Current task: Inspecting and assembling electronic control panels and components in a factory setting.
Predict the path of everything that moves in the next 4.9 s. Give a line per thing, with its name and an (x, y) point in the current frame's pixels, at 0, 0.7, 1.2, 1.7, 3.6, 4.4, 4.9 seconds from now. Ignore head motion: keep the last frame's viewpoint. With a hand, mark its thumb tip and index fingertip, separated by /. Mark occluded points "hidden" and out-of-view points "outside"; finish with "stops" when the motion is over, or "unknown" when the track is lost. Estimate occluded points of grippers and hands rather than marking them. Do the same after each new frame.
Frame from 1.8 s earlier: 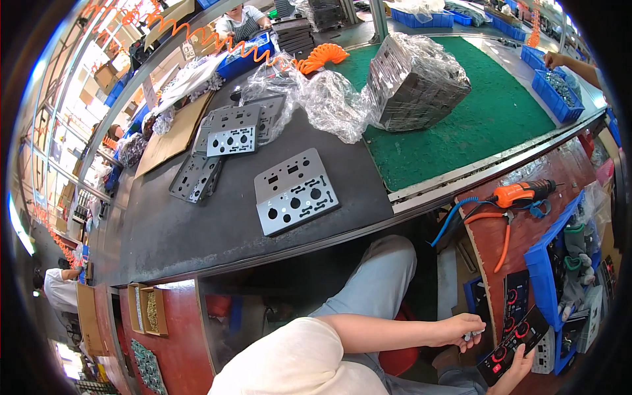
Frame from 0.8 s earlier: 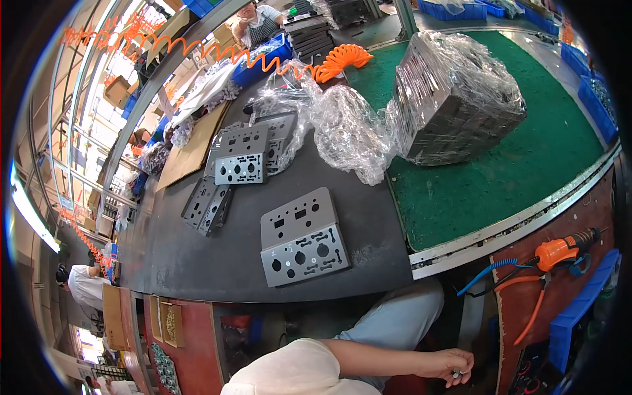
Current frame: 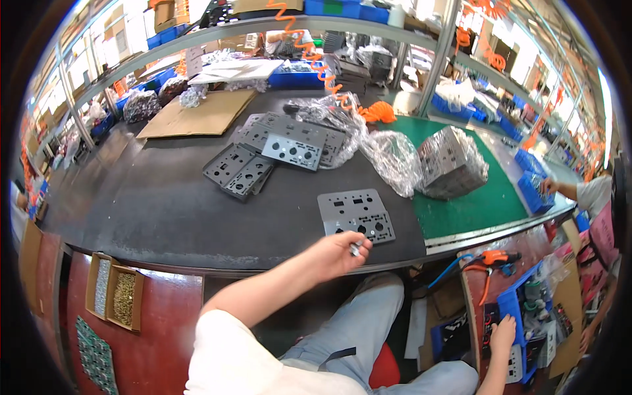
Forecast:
small silver metal parts: (354, 249) (313, 200) (309, 198) (313, 198) hidden (307, 205) (286, 338)
green craft knife: hidden hidden hidden (246, 95) hidden (380, 221) (385, 265)
left hand: (360, 235)/(363, 239) (314, 188)/(315, 190) (312, 190)/(316, 187) (315, 188)/(321, 187) (340, 171)/(349, 178) (311, 190)/(322, 183) (285, 329)/(287, 319)
right hand: (496, 325)/(508, 313) (357, 103)/(357, 99) (304, 99)/(306, 91) (296, 98)/(300, 89) (285, 62)/(284, 59) (407, 217)/(396, 211) (410, 248)/(394, 241)

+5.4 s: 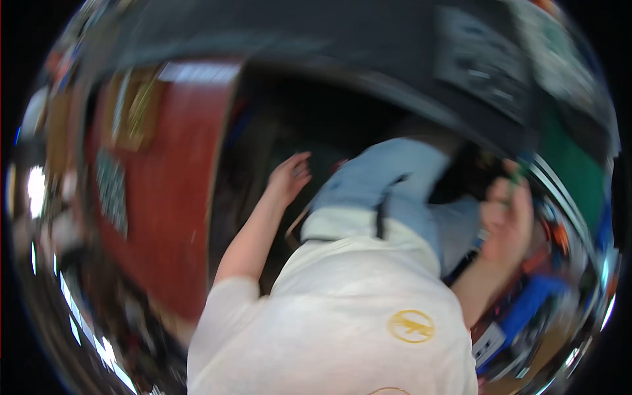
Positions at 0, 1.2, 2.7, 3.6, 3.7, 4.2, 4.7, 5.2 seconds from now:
green craft knife: (510, 196) (493, 256) (400, 345) (276, 379) (302, 384) (395, 386) (478, 366) (491, 326)
left hand: (298, 159)/(307, 156) (430, 164)/(436, 166) (449, 287)/(446, 290) outside/(269, 391) outside/(269, 394) (417, 354)/(427, 347) (494, 298)/(500, 300) (503, 263)/(527, 267)
right hand: (520, 189)/(506, 163) (485, 252)/(486, 234) (402, 338)/(409, 331) (260, 385)/(265, 385) (226, 373)/(235, 371) (398, 384)/(406, 380) (476, 352)/(477, 352) (484, 314)/(485, 313)

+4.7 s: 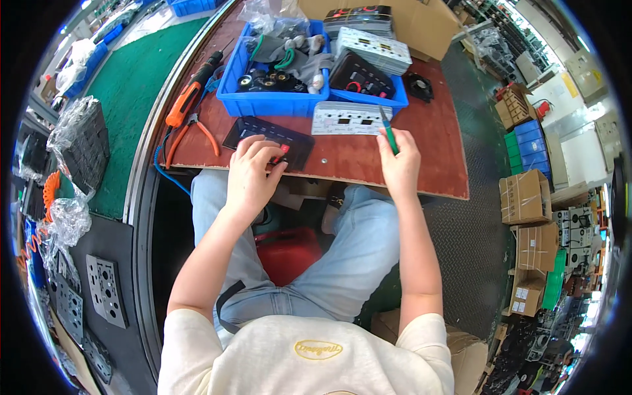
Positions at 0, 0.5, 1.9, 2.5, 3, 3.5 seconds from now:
green craft knife: (391, 138) (330, 150) (360, 143) (360, 145) (360, 163) (366, 180)
black control panel with white backing: (349, 118) (349, 118) (351, 122) (350, 123) (354, 140) (353, 150)
left hand: (280, 165)/(278, 154) (244, 165)/(238, 124) (306, 151)/(306, 132) (302, 154)/(301, 137) (313, 149)/(319, 133) (298, 156)/(304, 149)
right hand: (383, 137)/(385, 131) (320, 155)/(323, 147) (358, 131)/(358, 120) (359, 131)/(359, 121) (363, 158)/(355, 142) (363, 167)/(357, 155)

